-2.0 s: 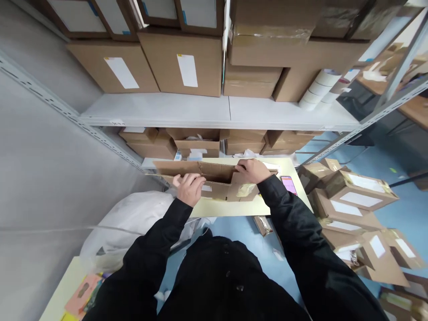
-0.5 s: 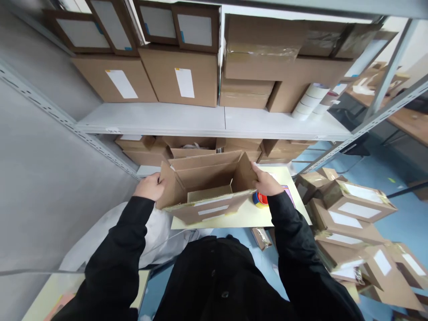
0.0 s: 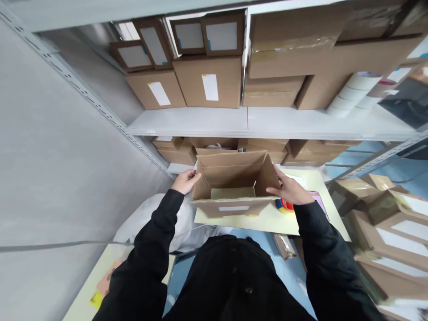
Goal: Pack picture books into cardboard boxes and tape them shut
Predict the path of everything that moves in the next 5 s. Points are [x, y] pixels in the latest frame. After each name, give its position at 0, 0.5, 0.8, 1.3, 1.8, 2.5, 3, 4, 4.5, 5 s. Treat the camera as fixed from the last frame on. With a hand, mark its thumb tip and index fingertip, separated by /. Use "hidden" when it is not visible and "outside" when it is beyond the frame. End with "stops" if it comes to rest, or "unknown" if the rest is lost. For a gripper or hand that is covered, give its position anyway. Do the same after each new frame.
brown cardboard box with white labels: [233, 185] [234, 185] [235, 184] [234, 184] [236, 183] [233, 183] [234, 183] [239, 184] [241, 188] [241, 182]
left hand: [203, 174]/[201, 175] [207, 176]/[203, 174] [209, 178]/[205, 174] [196, 182]/[206, 182] [204, 205]/[209, 186] [202, 197]/[206, 185] [207, 187]/[203, 180] [209, 187]/[209, 180] [209, 188]/[211, 181] [211, 184]/[212, 177]
right hand: [270, 189]/[276, 165] [272, 185]/[271, 169] [270, 186]/[269, 170] [278, 187]/[266, 179] [268, 201]/[270, 182] [270, 191]/[260, 186] [265, 192]/[268, 176] [272, 193]/[274, 181] stops

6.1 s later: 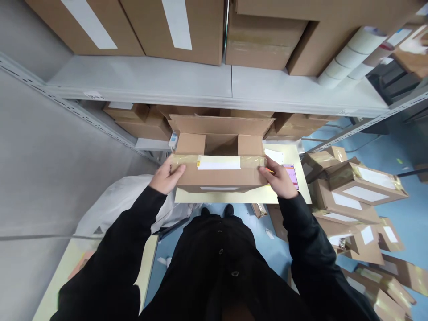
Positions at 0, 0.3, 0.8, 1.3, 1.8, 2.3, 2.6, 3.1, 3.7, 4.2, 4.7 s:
brown cardboard box with white labels: [219, 158] [219, 149] [222, 160] [222, 161] [221, 168] [224, 176] stops
left hand: [185, 166]/[181, 152] [184, 158]/[175, 141] [193, 166]/[184, 153] [197, 162]/[189, 150] [197, 175]/[190, 167] [201, 177]/[194, 170] [204, 174]/[193, 164] [207, 183]/[205, 170] [207, 182]/[205, 170] [207, 184]/[205, 172] [208, 183]/[196, 169]
right hand: [259, 168]/[258, 154] [262, 159]/[264, 145] [253, 167]/[256, 157] [252, 164]/[253, 156] [255, 177]/[251, 171] [254, 179]/[250, 172] [255, 178]/[255, 166] [251, 180]/[248, 169] [246, 172]/[260, 153] [251, 168]/[247, 161] [250, 170]/[247, 167]

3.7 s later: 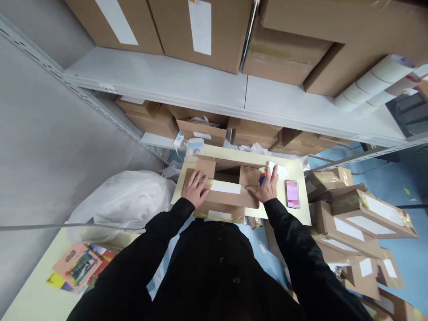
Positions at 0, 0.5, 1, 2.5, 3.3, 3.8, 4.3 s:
brown cardboard box with white labels: [225, 185] [225, 186] [224, 184] [229, 182] [222, 182] [214, 187] [214, 187]
blue and orange tape dispenser: [263, 179] [263, 179] [263, 179] [270, 183] [242, 163] [225, 171] [227, 173]
left hand: [207, 190]/[207, 177] [207, 192]/[206, 179] [207, 192]/[197, 175] [233, 205]/[232, 179] [220, 179]/[225, 171] [210, 166]/[212, 165] [215, 171]/[213, 172]
right hand: [248, 186]/[265, 168] [254, 182]/[251, 174] [252, 184]/[249, 180] [257, 189]/[263, 191] [259, 154]/[262, 168] unknown

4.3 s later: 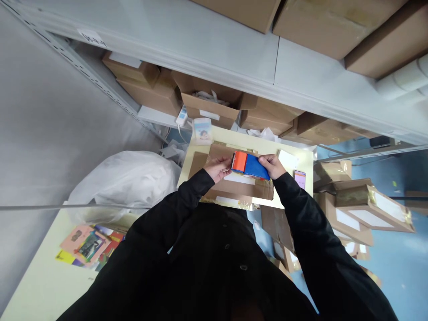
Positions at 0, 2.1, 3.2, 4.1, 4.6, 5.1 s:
brown cardboard box with white labels: [231, 178] [243, 176] [249, 173] [246, 168] [250, 168] [243, 169]
blue and orange tape dispenser: [249, 165] [304, 185] [304, 184] [307, 186] [288, 185] [288, 195]
left hand: [232, 160]/[229, 160] [228, 191]/[221, 158] [278, 205]/[274, 184] [269, 189]/[267, 160] [261, 188]/[262, 158] [220, 186]/[214, 175]
right hand: [258, 159]/[264, 169] [299, 176]/[307, 186] [283, 175]/[288, 175] [296, 197]/[298, 193] [271, 194]/[279, 186] [265, 180]/[266, 170]

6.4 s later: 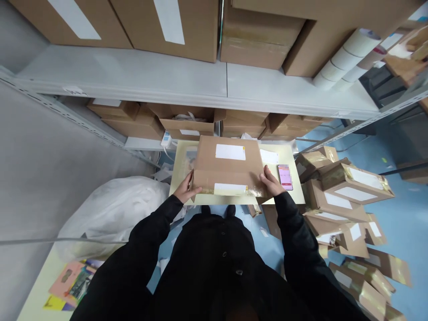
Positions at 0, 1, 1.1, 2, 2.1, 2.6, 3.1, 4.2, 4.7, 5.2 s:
brown cardboard box with white labels: [229, 167] [234, 173] [235, 173] [234, 175] [234, 174] [227, 164] [229, 165] [236, 163] [235, 163] [231, 166]
small pastel picture book: [190, 160] [190, 160] [190, 160] [190, 160] [190, 160] [190, 160] [190, 160] hidden [176, 150] [234, 161]
right hand: [260, 177]/[260, 168] [271, 163]/[269, 160] [272, 163]/[269, 160] [269, 160]/[267, 157] [268, 158]/[266, 154] [269, 156]/[272, 141] [231, 183]/[225, 159] [210, 187]/[195, 166] [207, 187]/[196, 170] [274, 169]/[271, 160]

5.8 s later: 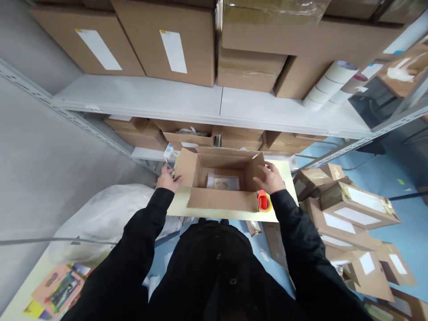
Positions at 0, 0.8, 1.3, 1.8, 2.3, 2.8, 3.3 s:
brown cardboard box with white labels: [223, 180] [224, 180] [223, 173] [222, 170] [221, 172] [220, 173] [219, 184]
blue and orange tape dispenser: [263, 202] [263, 202] [263, 202] [263, 202] [263, 202] [260, 193] [238, 166]
left hand: [181, 177]/[167, 163] [187, 194]/[198, 181] [193, 182]/[193, 172] [194, 182]/[186, 162] [212, 191]/[212, 167] [213, 178]/[212, 168] [208, 187]/[210, 179]
right hand: [254, 176]/[257, 166] [256, 177]/[246, 174] [248, 182]/[252, 166] [247, 161]/[256, 143] [251, 177]/[249, 169] [253, 201]/[256, 202] [250, 161]/[256, 172]

